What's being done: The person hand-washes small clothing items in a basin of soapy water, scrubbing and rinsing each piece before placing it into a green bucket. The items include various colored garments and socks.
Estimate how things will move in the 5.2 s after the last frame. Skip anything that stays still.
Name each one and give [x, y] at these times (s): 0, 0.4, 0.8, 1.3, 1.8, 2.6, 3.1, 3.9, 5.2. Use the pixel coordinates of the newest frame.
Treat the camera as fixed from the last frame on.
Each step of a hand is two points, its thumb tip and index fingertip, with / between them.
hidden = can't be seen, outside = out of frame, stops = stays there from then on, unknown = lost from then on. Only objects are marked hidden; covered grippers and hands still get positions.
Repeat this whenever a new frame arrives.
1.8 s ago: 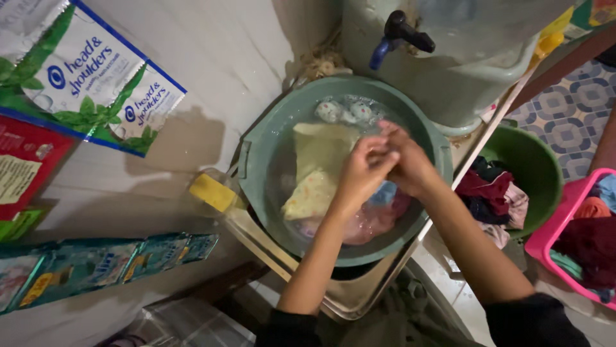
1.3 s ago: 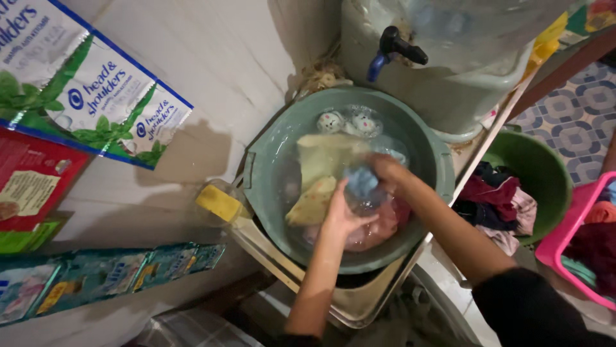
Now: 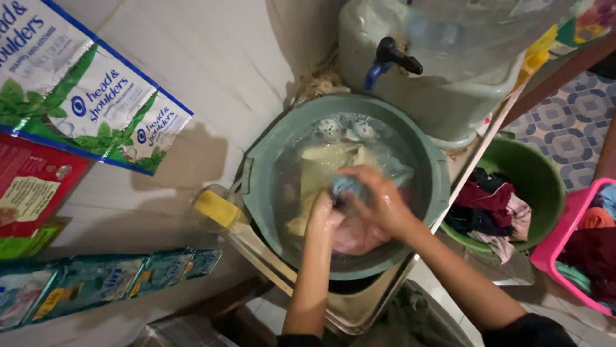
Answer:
light blue garment: [347, 189] [379, 199] [392, 180] [412, 152] [547, 256] [579, 254] [579, 254] [579, 254] hidden
pale yellow garment: [329, 164] [329, 164] [329, 164] [329, 164] [329, 164] [329, 164] [329, 164] [393, 168] [391, 153]
left hand: [331, 178]/[343, 175] [376, 194]/[381, 186] [370, 179]/[367, 178] [405, 158]/[408, 141] [560, 268]/[592, 229] [490, 180]/[488, 167] [365, 219]/[358, 214] [344, 188]/[341, 186] [357, 186]/[352, 167]
right hand: [350, 196]/[345, 176] [360, 164]/[355, 168] [351, 144]/[359, 156] [423, 135]/[421, 138] [591, 262]/[577, 251] [490, 191]/[490, 176] [372, 189]/[369, 162] [413, 148]/[409, 140] [378, 196]/[369, 167]

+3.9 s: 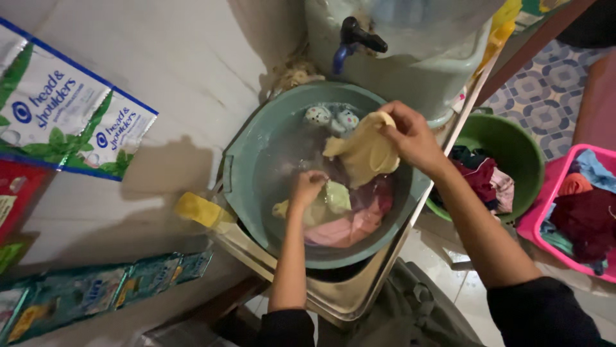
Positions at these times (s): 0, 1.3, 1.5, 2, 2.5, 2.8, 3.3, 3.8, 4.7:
purple floral garment: hidden [350, 159] [348, 160] [347, 145] [334, 136] [334, 141] [327, 153] [334, 176] [339, 170]
pale yellow garment: [366, 149] [350, 157] stops
left hand: [325, 177]/[323, 175] [334, 171]/[328, 153] [320, 156]/[321, 152] [324, 151]/[307, 123] [336, 174]/[334, 169] [344, 185]/[333, 174] [282, 163]/[280, 147] [322, 190]/[317, 175] [328, 183]/[329, 184]
right hand: [383, 128]/[378, 120] [353, 178]/[343, 151] [365, 155]/[356, 141] [363, 112]/[369, 120] [368, 174]/[361, 161] [356, 172]/[351, 163] [372, 122]/[352, 128] [358, 182]/[345, 167] [339, 176]/[342, 165]

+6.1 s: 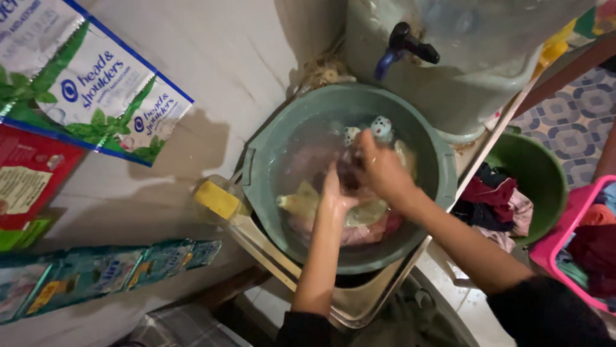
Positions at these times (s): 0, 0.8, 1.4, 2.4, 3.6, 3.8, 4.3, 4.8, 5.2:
purple floral garment: [350, 172] [395, 178] [374, 174] [370, 138] [606, 231] stops
pink printed garment: [310, 162] [310, 162] [310, 162] [310, 162] [310, 162] [310, 162] [310, 162] [313, 164] [325, 165]
left hand: [337, 159]/[358, 163] [406, 195]/[401, 175] [375, 193]/[389, 183] [388, 160]/[373, 139] [518, 208]/[517, 188] [457, 180]/[455, 164] [364, 222]/[352, 215] [370, 241]/[361, 233] [333, 201]/[312, 177]
right hand: [356, 169]/[364, 146] [372, 141]/[367, 139] [372, 136]/[349, 124] [376, 122]/[383, 109] [537, 230]/[560, 217] [485, 208]/[488, 191] [366, 197]/[366, 170] [334, 173]/[325, 159] [333, 171]/[327, 163]

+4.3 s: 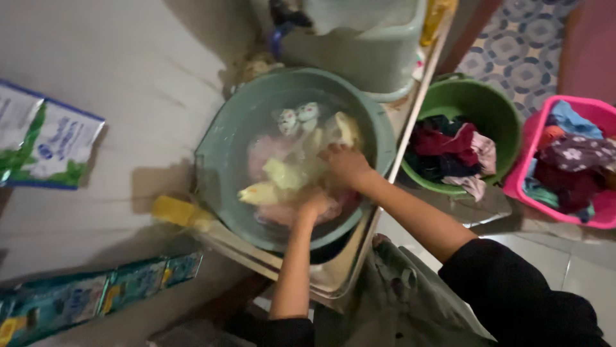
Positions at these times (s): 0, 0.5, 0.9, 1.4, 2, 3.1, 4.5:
pink printed garment: [267, 152] [269, 161] [271, 158] [312, 158] [325, 139] [319, 184] [304, 177]
left hand: [334, 204]/[324, 201] [344, 221]/[336, 216] [296, 192]/[272, 174] [300, 176]/[292, 162] [304, 170]/[301, 167] [306, 181]/[306, 177] [294, 148]/[312, 147]
right hand: [323, 180]/[318, 154] [294, 165]/[284, 153] [282, 162]/[276, 156] [336, 127]/[332, 116] [315, 183]/[323, 177] [339, 172]/[333, 164] [310, 164]/[304, 163]

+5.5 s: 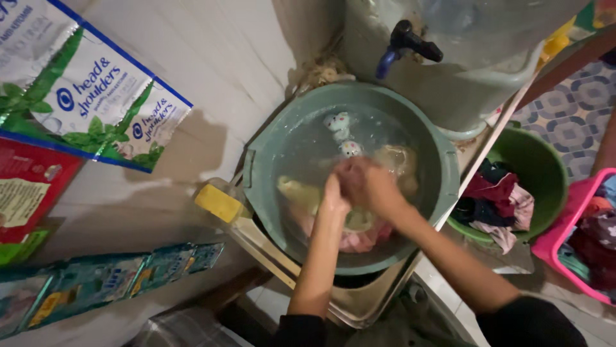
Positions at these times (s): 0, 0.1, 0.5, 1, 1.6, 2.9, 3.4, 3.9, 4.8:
pink printed garment: [350, 179] [350, 185] [369, 183] [352, 125] [441, 154] outside stops
pale yellow garment: [396, 164] [396, 164] [396, 164] [396, 164] [396, 164] [396, 164] [382, 179] [381, 161] [373, 166]
left hand: [347, 167]/[361, 166] [353, 169]/[362, 165] [360, 174]/[371, 173] [379, 159]/[376, 155] [443, 158]/[441, 139] [375, 164]/[363, 142] [348, 219]/[338, 189] [361, 180]/[358, 167] [343, 177]/[343, 170]
right hand: [350, 186]/[349, 177] [350, 198]/[344, 184] [361, 159]/[353, 155] [342, 120]/[352, 130] [453, 148]/[447, 140] [388, 181]/[382, 167] [379, 176]/[382, 169] [401, 148]/[405, 148] [391, 150]/[390, 149]

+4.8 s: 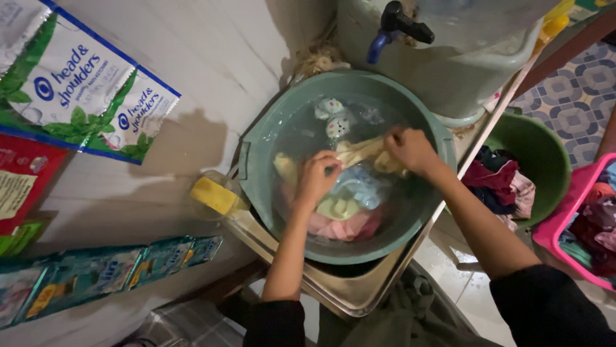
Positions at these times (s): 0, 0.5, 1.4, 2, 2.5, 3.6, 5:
pale yellow garment: [371, 154] [384, 144] [364, 134] [361, 155] [373, 131] [355, 153] [384, 157]
left hand: [340, 166]/[340, 159] [359, 161]/[353, 157] [324, 125]/[317, 112] [351, 182]/[347, 148] [376, 122]/[376, 116] [345, 143]/[355, 142] [388, 158]/[388, 143]
right hand: [388, 138]/[388, 138] [366, 172]/[366, 155] [411, 116]/[400, 120] [384, 171]/[380, 151] [388, 153]/[382, 110] [340, 177]/[347, 162] [380, 132]/[367, 138]

